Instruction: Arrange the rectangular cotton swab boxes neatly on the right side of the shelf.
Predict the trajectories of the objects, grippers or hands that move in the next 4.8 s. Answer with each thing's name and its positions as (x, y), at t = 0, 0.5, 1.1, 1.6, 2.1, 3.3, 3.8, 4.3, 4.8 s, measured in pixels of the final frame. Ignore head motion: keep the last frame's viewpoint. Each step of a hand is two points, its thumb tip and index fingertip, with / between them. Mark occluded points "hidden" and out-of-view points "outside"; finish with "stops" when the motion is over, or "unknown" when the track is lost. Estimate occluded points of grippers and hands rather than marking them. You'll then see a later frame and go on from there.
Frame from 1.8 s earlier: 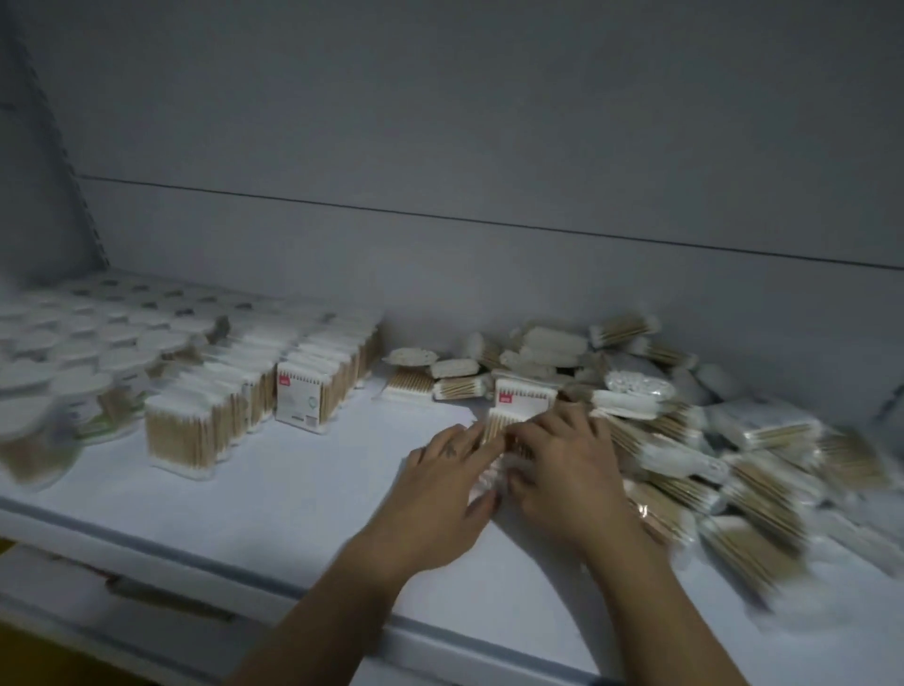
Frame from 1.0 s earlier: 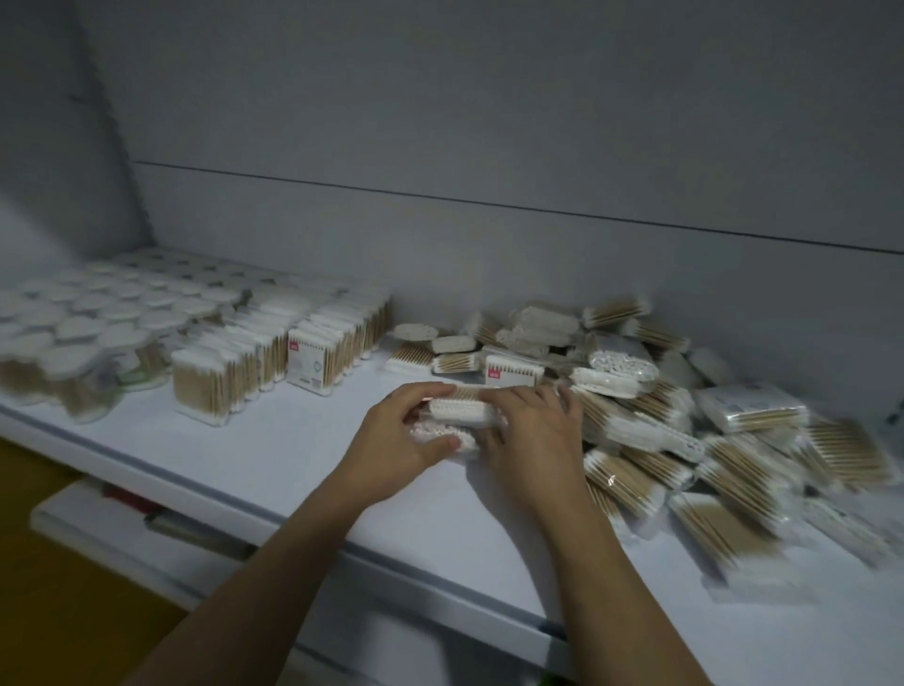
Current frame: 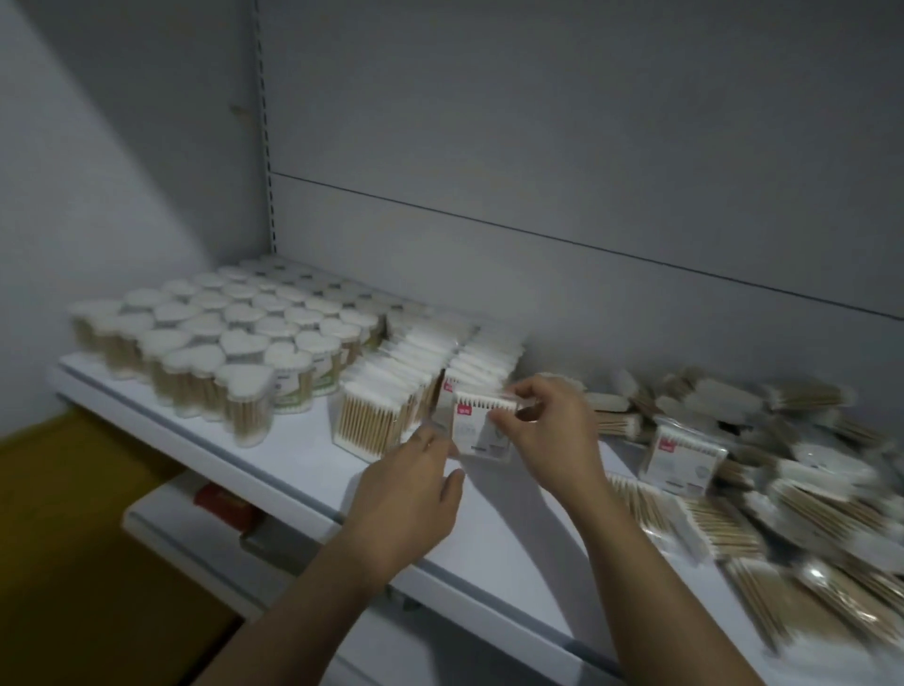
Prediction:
rectangular cotton swab pack: (482, 423) (456, 407) (454, 412) (454, 412) (454, 412) hidden hidden hidden hidden
rectangular cotton swab pack: (638, 509) (638, 509) (630, 515) (622, 519) (589, 470) (455, 418) (448, 419) (444, 428) (439, 438)
left hand: (464, 458)/(461, 437) (458, 462)/(461, 402) (530, 483)/(531, 441) (639, 533)/(640, 488) (602, 483)/(592, 454) (446, 467)/(445, 444) (450, 467)/(456, 416) (480, 422)/(493, 401) (541, 358)/(536, 345)
right hand: (491, 409)/(504, 397) (475, 413)/(483, 396) (585, 468)/(589, 418) (653, 546)/(631, 492) (627, 478)/(621, 436) (480, 408)/(481, 391) (461, 428)/(461, 401) (520, 425)/(542, 387) (550, 372)/(561, 340)

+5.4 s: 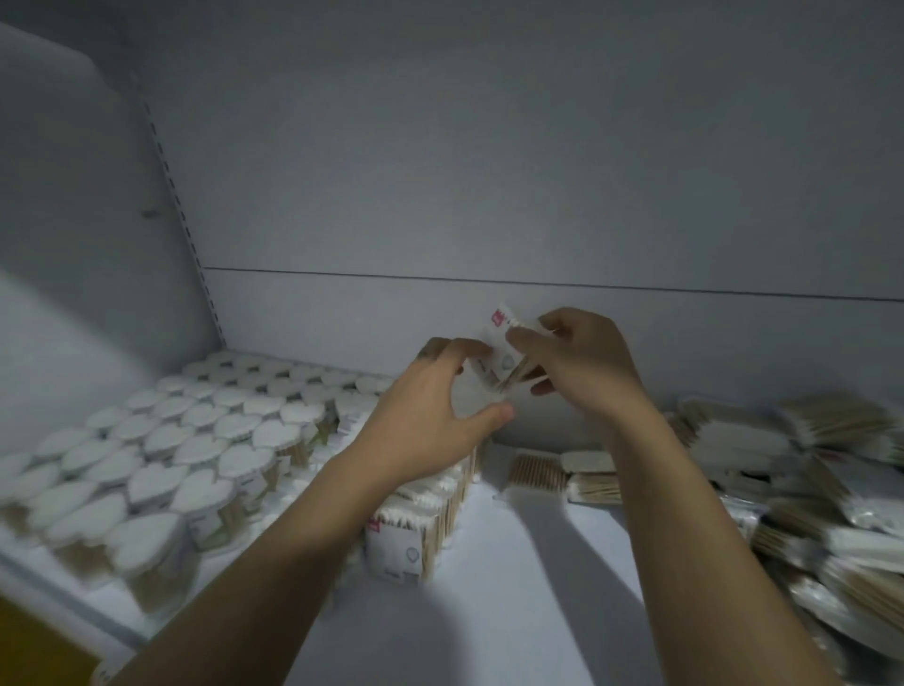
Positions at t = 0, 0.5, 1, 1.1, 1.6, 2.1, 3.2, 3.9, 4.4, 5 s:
rectangular cotton swab pack: (506, 348) (430, 373) (390, 526) (384, 539) (382, 562) (377, 567) (377, 567) (377, 567) hidden hidden
rectangular cotton swab pack: (535, 474) (535, 474) (535, 474) (535, 474) (535, 474) (535, 474) (485, 376) (341, 453) (360, 583) (368, 581)
left hand: (509, 404)/(490, 345) (418, 396)/(396, 351) (318, 480)/(329, 463) (332, 484)/(345, 466) (375, 487)/(391, 467) (484, 439)/(489, 424) (452, 441)/(442, 371) (308, 461)/(323, 411) (304, 567)/(320, 529) (308, 513)/(331, 480)
right hand: (511, 327)/(521, 338) (447, 363)/(443, 361) (378, 503)/(382, 496) (377, 513)/(381, 506) (369, 550)/(383, 513) (528, 434)/(525, 399) (510, 365)/(487, 334) (323, 438)/(324, 388) (356, 561)/(360, 538) (376, 565)/(429, 472)

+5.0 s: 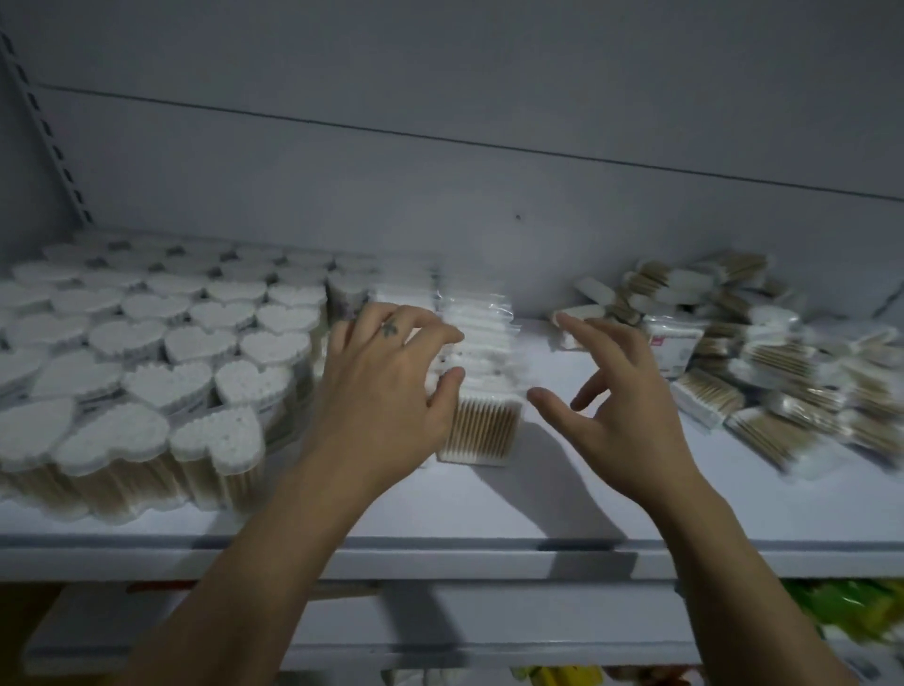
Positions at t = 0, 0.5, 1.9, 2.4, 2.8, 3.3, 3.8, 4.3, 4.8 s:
rectangular cotton swab pack: (596, 291) (596, 291) (603, 230) (554, 287) (553, 291) (557, 280) (548, 284) (560, 279) (580, 277)
rectangular cotton swab pack: hidden hidden hidden hidden hidden hidden hidden (553, 293) (576, 286)
left hand: (455, 364)/(454, 336) (590, 296)/(582, 269) (584, 212)/(588, 196) (535, 271)/(537, 273) (521, 273)/(529, 276) (506, 269)/(523, 268) (501, 274)/(511, 273) (510, 271)/(516, 272) (531, 277)/(534, 254)
right hand: (530, 393)/(554, 314) (621, 276)/(618, 234) (600, 204)/(607, 184) (586, 240)/(581, 229) (571, 296)/(558, 283) (557, 284)/(550, 277) (548, 296)/(523, 283) (561, 284)/(544, 273) (565, 313)/(553, 299)

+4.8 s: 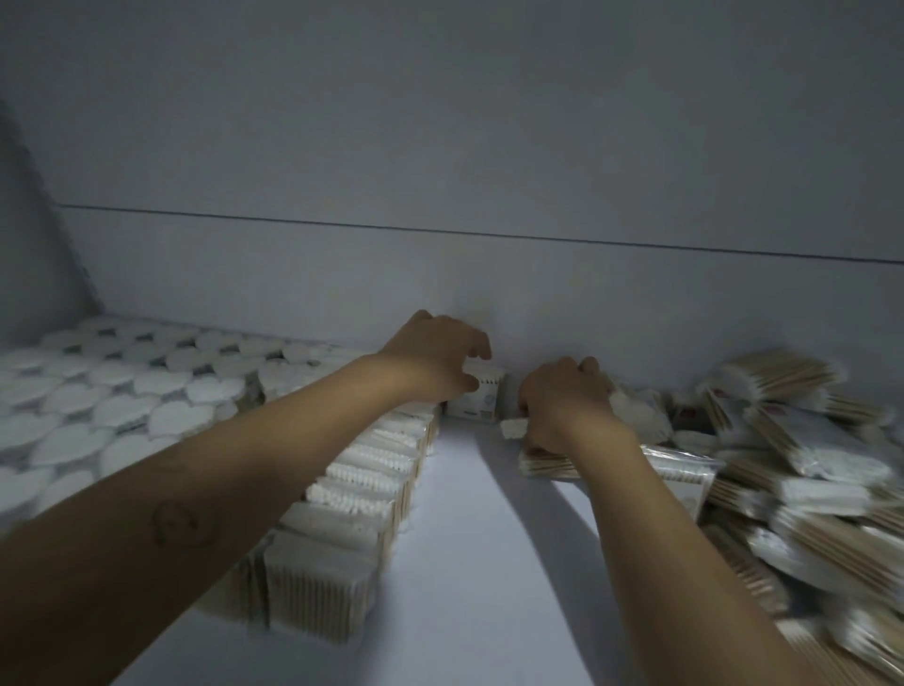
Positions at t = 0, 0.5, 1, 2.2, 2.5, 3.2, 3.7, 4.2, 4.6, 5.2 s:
rectangular cotton swab pack: (531, 391) (549, 388) (518, 342) (474, 407) (475, 408) (470, 419) (470, 419) hidden hidden hidden
rectangular cotton swab pack: (513, 429) (513, 429) (513, 429) (513, 429) (525, 435) (537, 385) (491, 382) (475, 433) (482, 422) (479, 426)
left hand: (479, 375)/(492, 346) (499, 353)/(505, 318) (506, 354)/(501, 315) (485, 385)/(489, 357) (489, 384)/(481, 372) (489, 380)/(499, 328) (479, 362)/(471, 326) (474, 401)/(473, 385) (483, 377)/(487, 383) (471, 392)/(474, 381)
right hand: (534, 419)/(527, 398) (547, 369)/(555, 376) (549, 324)/(543, 318) (529, 407)/(519, 391) (533, 423)/(514, 398) (556, 367)/(538, 355) (514, 343)/(502, 339) (479, 418)/(475, 399) (549, 367)/(542, 349) (557, 418)/(552, 399)

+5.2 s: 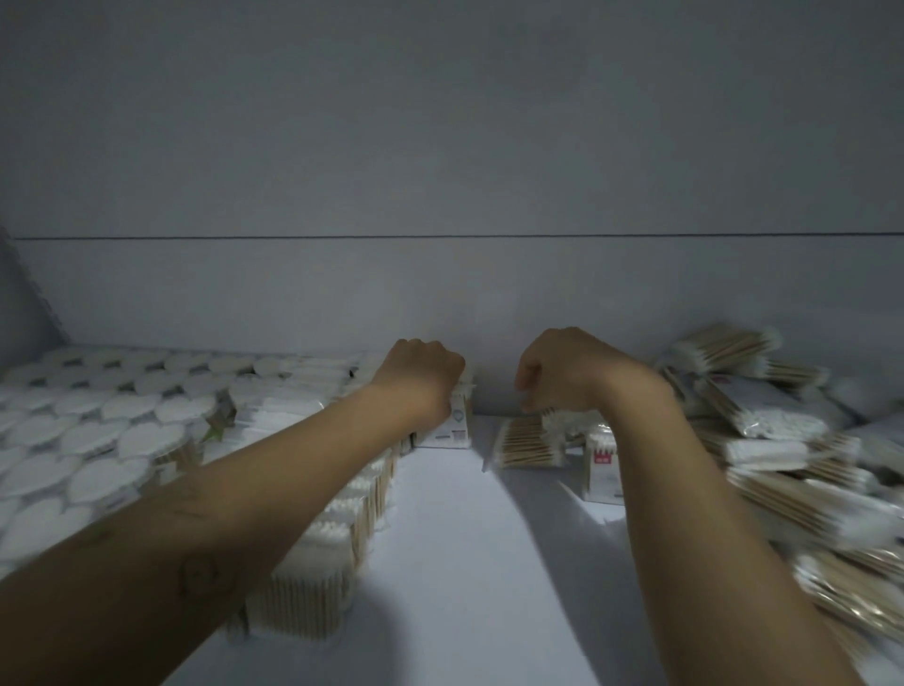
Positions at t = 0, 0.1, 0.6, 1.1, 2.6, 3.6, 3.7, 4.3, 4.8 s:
rectangular cotton swab pack: (528, 443) (528, 443) (503, 438) (490, 400) (452, 430) (434, 418) stops
rectangular cotton swab pack: hidden hidden hidden (533, 442) (533, 442) (518, 428) (505, 435) (473, 473) (457, 464)
left hand: (440, 389)/(441, 379) (452, 402)/(443, 376) (447, 391)/(442, 344) (472, 391)/(459, 314) (474, 513)/(455, 485) (504, 455)/(479, 435) (488, 454)/(464, 456) (470, 514)/(464, 483) (464, 521)/(462, 483)
right hand: (522, 406)/(517, 388) (523, 415)/(522, 390) (518, 431)/(497, 426) (536, 392)/(521, 350) (445, 419)/(448, 391) (504, 400)/(527, 390) (485, 401)/(506, 390) (488, 469)/(481, 431) (485, 466)/(474, 428)

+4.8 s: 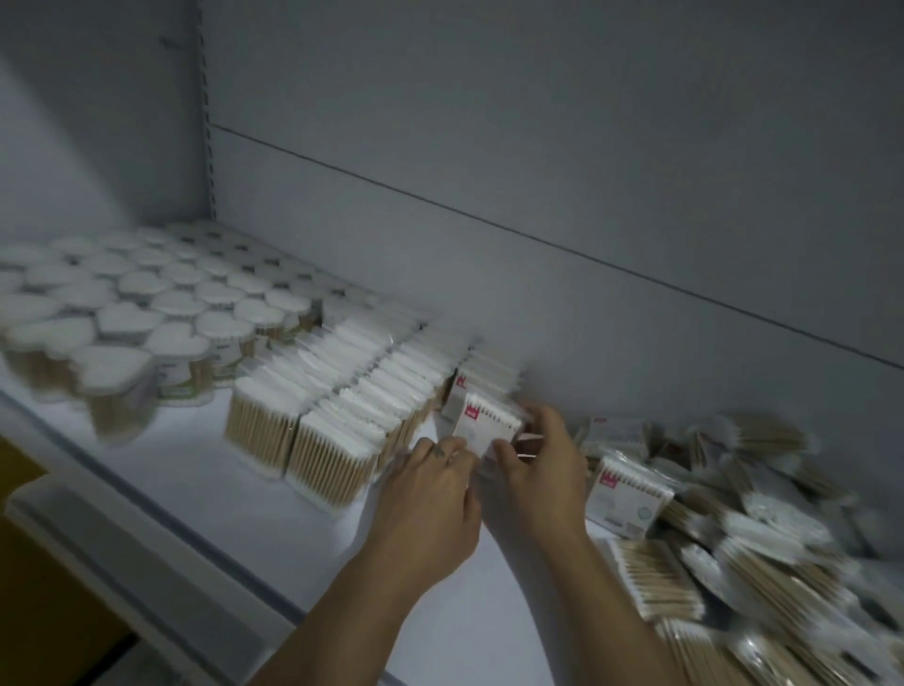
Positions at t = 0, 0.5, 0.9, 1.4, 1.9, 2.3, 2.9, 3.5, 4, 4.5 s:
rectangular cotton swab pack: (486, 427) (472, 410) (466, 415) (464, 413) (464, 413) hidden hidden hidden hidden hidden
rectangular cotton swab pack: (626, 496) (626, 496) (626, 496) (617, 490) (537, 443) (461, 421) (457, 415) (461, 423) stops
rectangular cotton swab pack: (617, 437) (617, 437) (617, 437) (617, 437) (617, 437) (617, 437) (617, 437) (597, 446) (579, 420) (516, 459)
left hand: (473, 475)/(481, 447) (460, 478)/(462, 441) (474, 475)/(473, 433) (583, 498)/(588, 467) (506, 474)/(508, 441) (463, 481)/(473, 451) (467, 487)/(472, 439) (533, 488)/(542, 448) (529, 474)/(522, 436) (486, 464)/(488, 431)
right hand: (505, 443)/(509, 407) (490, 415)/(495, 389) (490, 428)/(522, 367) (632, 475)/(632, 434) (545, 440)/(557, 410) (470, 407)/(482, 384) (462, 406)/(475, 393) (597, 455)/(603, 407) (590, 434)/(586, 400) (526, 481)/(532, 462)

